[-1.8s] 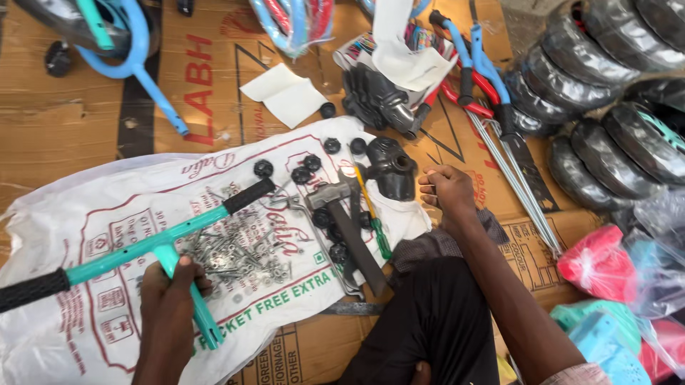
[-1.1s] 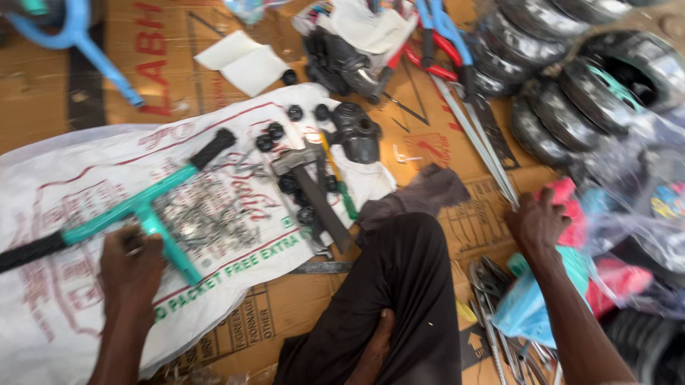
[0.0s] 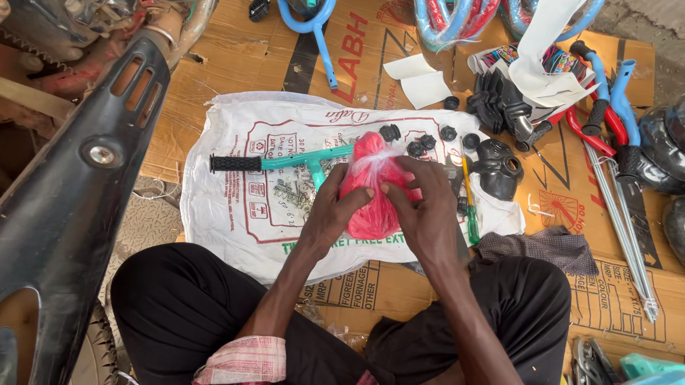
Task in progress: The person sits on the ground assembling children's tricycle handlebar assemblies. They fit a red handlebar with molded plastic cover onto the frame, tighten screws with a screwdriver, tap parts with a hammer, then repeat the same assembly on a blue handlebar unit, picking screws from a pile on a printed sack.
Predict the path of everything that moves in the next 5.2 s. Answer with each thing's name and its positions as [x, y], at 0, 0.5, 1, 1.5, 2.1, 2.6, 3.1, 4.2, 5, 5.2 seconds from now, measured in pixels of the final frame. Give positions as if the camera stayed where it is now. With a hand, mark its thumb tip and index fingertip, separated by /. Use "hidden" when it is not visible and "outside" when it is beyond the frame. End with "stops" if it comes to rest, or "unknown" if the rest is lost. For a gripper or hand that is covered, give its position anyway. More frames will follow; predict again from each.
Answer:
red molded plastic cover: [375, 190] [385, 199] [362, 179] [360, 177] [390, 203] [389, 214] [409, 230] [351, 182] [369, 177] [377, 180]
clear plastic bag: [375, 173] [388, 181] [361, 168] [362, 166] [411, 173] [403, 182] [388, 216] [348, 206] [351, 196] [349, 181]
left hand: [369, 191]/[368, 173] [372, 185]/[372, 183] [365, 177]/[345, 168] [371, 180]/[339, 179] [369, 184]/[376, 185] [385, 205]/[373, 179] [400, 233]/[389, 190] [336, 163]/[333, 159] [324, 155]/[329, 190] [338, 163]/[335, 180]
right hand: [384, 187]/[398, 163] [413, 162]/[411, 168] [365, 189]/[370, 182] [382, 182]/[390, 187] [439, 163]/[435, 150] [403, 153]/[409, 151] [407, 161]/[403, 160] [389, 235]/[401, 225] [426, 192]/[415, 182] [397, 196]/[399, 175]

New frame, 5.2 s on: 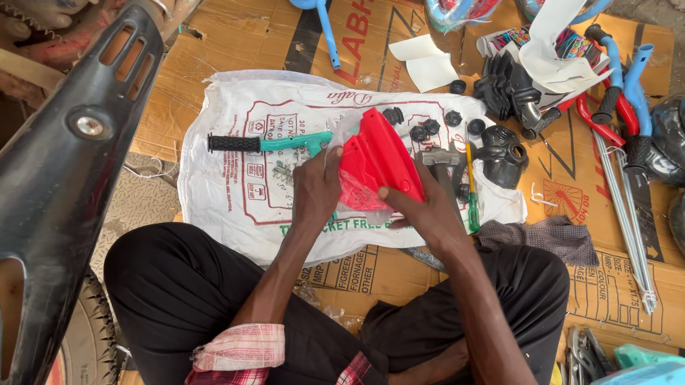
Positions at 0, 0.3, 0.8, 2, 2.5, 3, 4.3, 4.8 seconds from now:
red molded plastic cover: [377, 166] [409, 158] [398, 163] [398, 163] [398, 163] [398, 163] [378, 164] [370, 183]
clear plastic bag: [348, 166] [324, 152] [466, 208] hidden hidden [647, 277] stops
red handlebar with black grips: [590, 121] [590, 121] [590, 121] [621, 107] outside [352, 144] [366, 176] [361, 184]
left hand: [337, 147]/[335, 165] [292, 148]/[293, 138] [382, 187]/[393, 173] [329, 158]/[332, 168] [339, 151]/[341, 159] [353, 154]/[364, 142] [378, 175]/[367, 194] [368, 179]/[360, 165]
right hand: [396, 182]/[400, 161] [414, 176]/[416, 173] [476, 209]/[478, 192] [577, 120]/[590, 120] outside [508, 136]/[464, 164] [405, 167]/[396, 145] [398, 179]/[384, 167]

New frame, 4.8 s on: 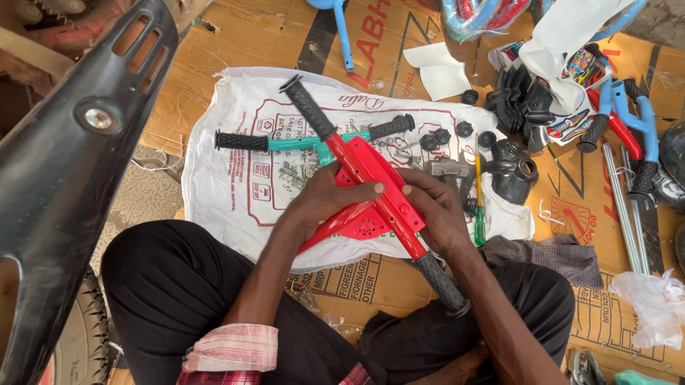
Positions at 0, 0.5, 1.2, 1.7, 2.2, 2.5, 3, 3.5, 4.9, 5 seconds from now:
red molded plastic cover: [377, 190] [338, 142] [330, 128] [338, 133] [339, 138] [348, 142] [352, 142] [357, 139] [361, 143] [364, 143]
red handlebar with black grips: [369, 192] [338, 143] [336, 128] [340, 139] [341, 144] [347, 150] [350, 153] [358, 156] [362, 160] [362, 162]
small metal screw: hidden hidden hidden [412, 194] [407, 186] [396, 156] [382, 162] [392, 168] stops
left hand: [376, 188]/[368, 172] [334, 127]/[322, 120] [337, 119]/[320, 115] [342, 131]/[319, 125] [344, 134]/[332, 130] [351, 141]/[339, 138] [358, 147]/[343, 141] [362, 152]/[336, 133] [369, 157]/[338, 136] [371, 159]/[342, 139]
right hand: [406, 189]/[393, 175] [456, 176]/[452, 181] [417, 202]/[418, 196] [422, 197]/[436, 168] [417, 185]/[422, 169] [399, 163]/[402, 155] [389, 173]/[387, 162] [397, 171]/[417, 162] [398, 178]/[401, 171] [397, 175]/[399, 170]

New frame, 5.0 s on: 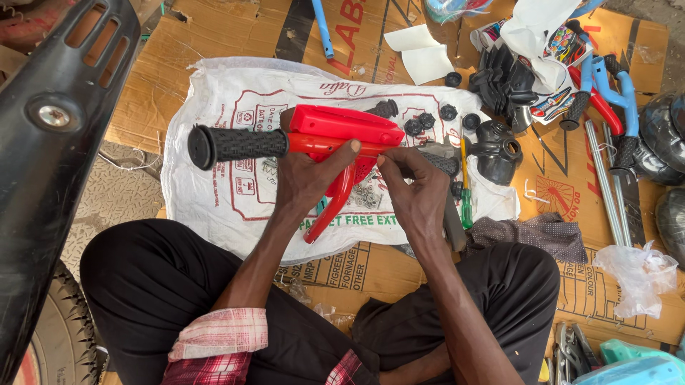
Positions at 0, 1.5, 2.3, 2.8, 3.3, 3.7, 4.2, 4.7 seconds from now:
red molded plastic cover: [346, 128] [344, 125] [351, 130] [343, 130] [341, 135] [339, 135] [319, 128] [320, 132]
red handlebar with black grips: [346, 148] [354, 152] [350, 154] [345, 151] [343, 155] [342, 150] [323, 135] [328, 145]
left hand: [354, 144]/[324, 125] [331, 168]/[330, 154] [332, 167]/[328, 162] [331, 156]/[330, 127] [331, 154]/[330, 123] [338, 147]/[332, 128] [321, 129]/[307, 117] [327, 137]/[320, 134]
right hand: [382, 160]/[384, 155] [388, 175]/[427, 166] [388, 165]/[429, 145] [381, 165]/[426, 141] [378, 170]/[421, 144] [375, 162]/[407, 138] [460, 186]/[472, 180] [489, 211]/[479, 201]

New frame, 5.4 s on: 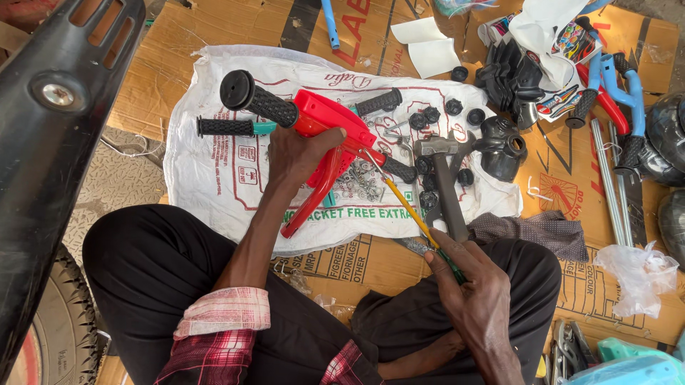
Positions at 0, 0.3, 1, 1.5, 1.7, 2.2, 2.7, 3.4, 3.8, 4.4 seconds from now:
yellow screwdriver with green handle: [415, 217] [412, 218] [428, 193] [424, 200] [421, 197] [421, 192] [422, 194] [427, 201] [421, 193] [428, 215]
right hand: [430, 255]/[436, 230] [426, 257]/[432, 234] [457, 219]/[454, 205] [456, 219]/[452, 232] [469, 240]/[463, 213] [470, 232]/[465, 206] [456, 230]/[457, 206] [460, 232]/[461, 222] [463, 227]/[466, 214] [445, 247]/[441, 233]

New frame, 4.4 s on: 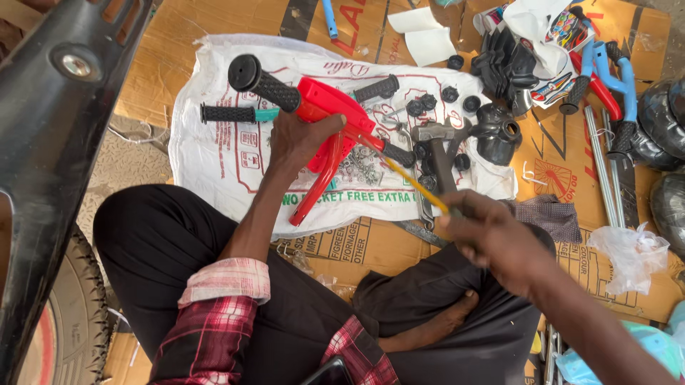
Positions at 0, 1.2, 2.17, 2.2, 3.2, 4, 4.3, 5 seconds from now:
red molded plastic cover: [336, 112] [334, 97] [320, 90] [320, 89] [323, 89] [325, 86] [333, 99] [319, 78]
red handlebar with black grips: [339, 127] [335, 110] [330, 109] [330, 109] [329, 109] [331, 109] [341, 117] [326, 100]
yellow screwdriver with green handle: [426, 192] [381, 274] [381, 274] [381, 274] [381, 274] [381, 274] [381, 274] [430, 209]
left hand: [341, 119]/[329, 112] [340, 111]/[314, 75] [344, 109]/[318, 75] [344, 110]/[318, 75] [342, 111]/[317, 74] [341, 112]/[311, 69] [350, 112]/[321, 83] [331, 91]/[297, 51]
right hand: [443, 225]/[439, 212] [384, 185]/[386, 178] [337, 100]/[336, 98] [337, 100]/[335, 98] [337, 105]/[338, 100] [330, 103]/[335, 94] [379, 226]/[385, 205] [427, 245]/[434, 208]

